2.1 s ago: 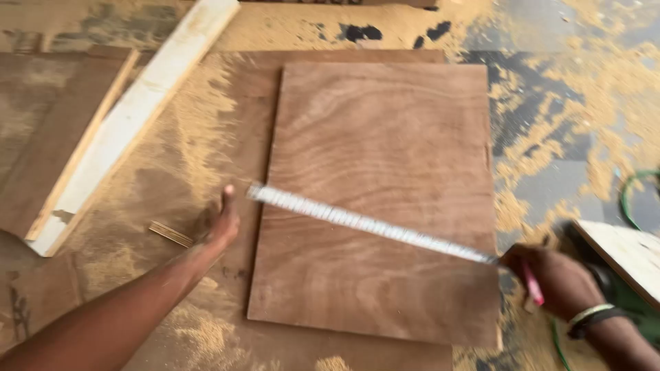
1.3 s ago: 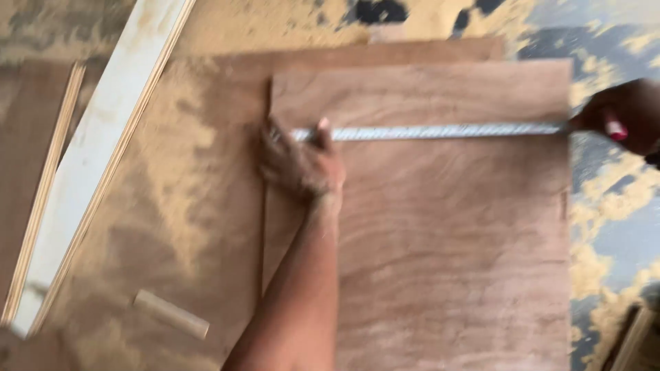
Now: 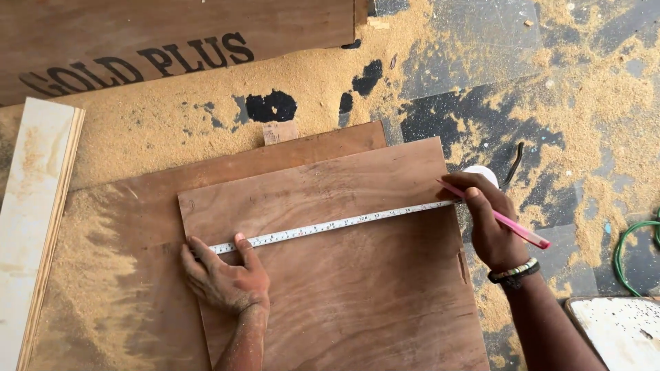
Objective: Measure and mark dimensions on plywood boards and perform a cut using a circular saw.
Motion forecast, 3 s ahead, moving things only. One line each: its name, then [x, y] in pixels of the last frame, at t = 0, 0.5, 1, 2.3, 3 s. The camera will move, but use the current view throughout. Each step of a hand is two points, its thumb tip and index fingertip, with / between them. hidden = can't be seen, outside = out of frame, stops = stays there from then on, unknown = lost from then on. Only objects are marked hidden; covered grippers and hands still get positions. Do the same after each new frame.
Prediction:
pink pen: [495, 214] [495, 203] [489, 199] [475, 202] [476, 202]
right hand: [470, 187]/[447, 180] [454, 206]/[449, 198] [452, 201]/[449, 195] [438, 206]/[435, 200] [438, 206]/[436, 201]

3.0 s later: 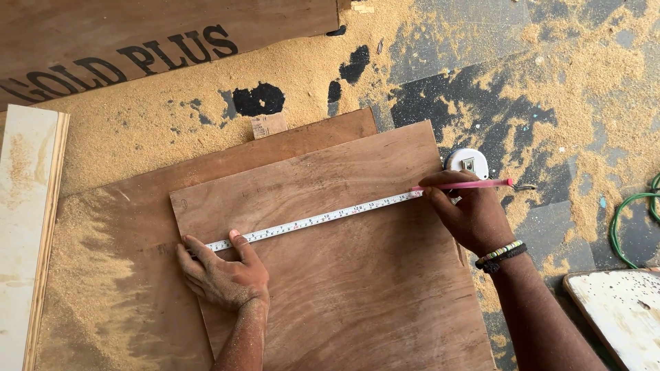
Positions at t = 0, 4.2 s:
white tape measure: [330, 216] outside
wide white laminated plank: [26, 237] outside
left hand: [233, 231]/[183, 239] outside

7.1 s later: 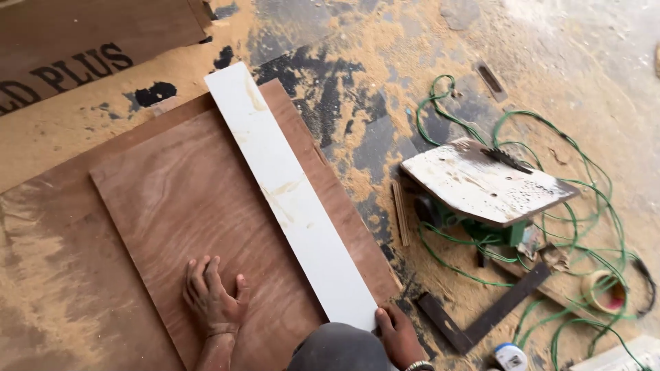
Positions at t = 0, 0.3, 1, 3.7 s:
wide white laminated plank: [292, 206] [289, 209] [298, 220] [290, 198]
left hand: [239, 272]/[215, 254] [237, 275]/[213, 257] [235, 277]/[211, 258] [243, 203]/[225, 197]
right hand: [377, 305]/[374, 305] [383, 306]/[376, 311] [385, 303]/[378, 309] [539, 270]/[512, 286]

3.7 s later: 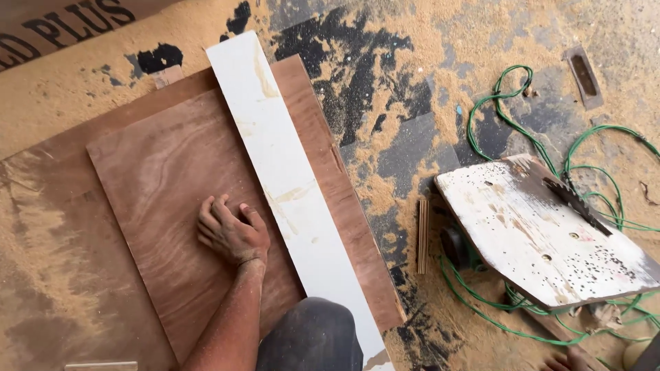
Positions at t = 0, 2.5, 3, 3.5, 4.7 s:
green circular saw: [541, 237] hidden hidden [421, 293] [364, 147]
left hand: [242, 207]/[224, 198] [292, 223]/[257, 190] [290, 228]/[254, 195] [289, 229]/[257, 195] [291, 224]/[261, 191]

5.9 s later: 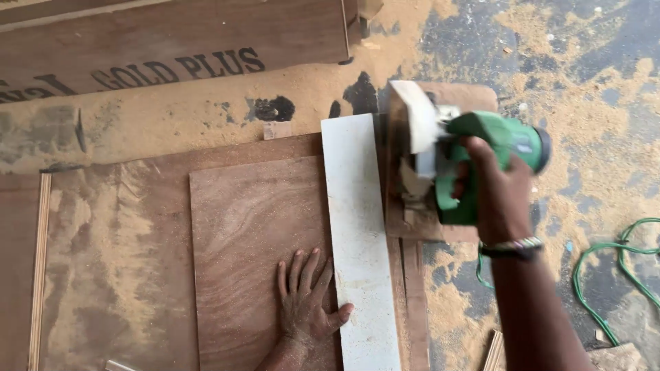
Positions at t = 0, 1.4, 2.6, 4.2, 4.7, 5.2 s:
wide white laminated plank: [361, 247] [361, 247] [361, 247] [361, 247] [320, 305] [332, 360]
green circular saw: [459, 157] [638, 357] stops
narrow plywood strip with one white face: hidden [429, 342] outside outside stops
left hand: [349, 302]/[324, 257] [350, 303]/[318, 246] [178, 348]/[159, 313] [165, 367]/[147, 331] outside/[264, 355] outside
right hand: [484, 137]/[463, 145] outside outside outside unknown

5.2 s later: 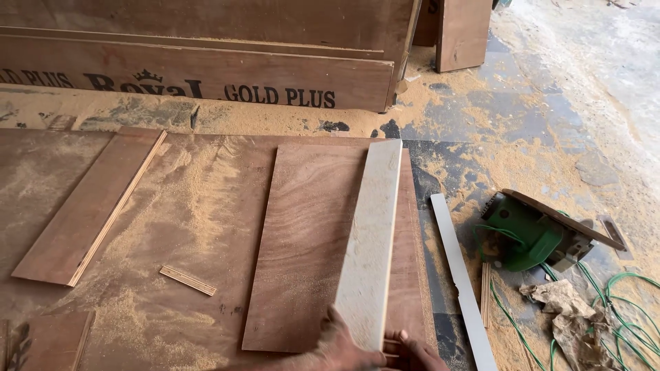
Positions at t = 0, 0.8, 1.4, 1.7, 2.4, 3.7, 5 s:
brown plywood panel: [330, 242] [336, 234] [339, 232] [338, 231] [276, 191] [327, 193] [306, 256]
wide white laminated plank: [371, 242] [489, 262] [490, 273] stops
left hand: [375, 350]/[323, 300] [273, 308]/[262, 275] [275, 312]/[257, 277] [282, 304]/[253, 275] [197, 105]/[224, 132] [293, 162]/[270, 130] [255, 304]/[259, 257]
right hand: [401, 330]/[378, 336] [522, 352]/[531, 343] [427, 330]/[432, 332] [430, 333]/[427, 341] [327, 331]/[338, 288] [432, 243]/[424, 223] outside

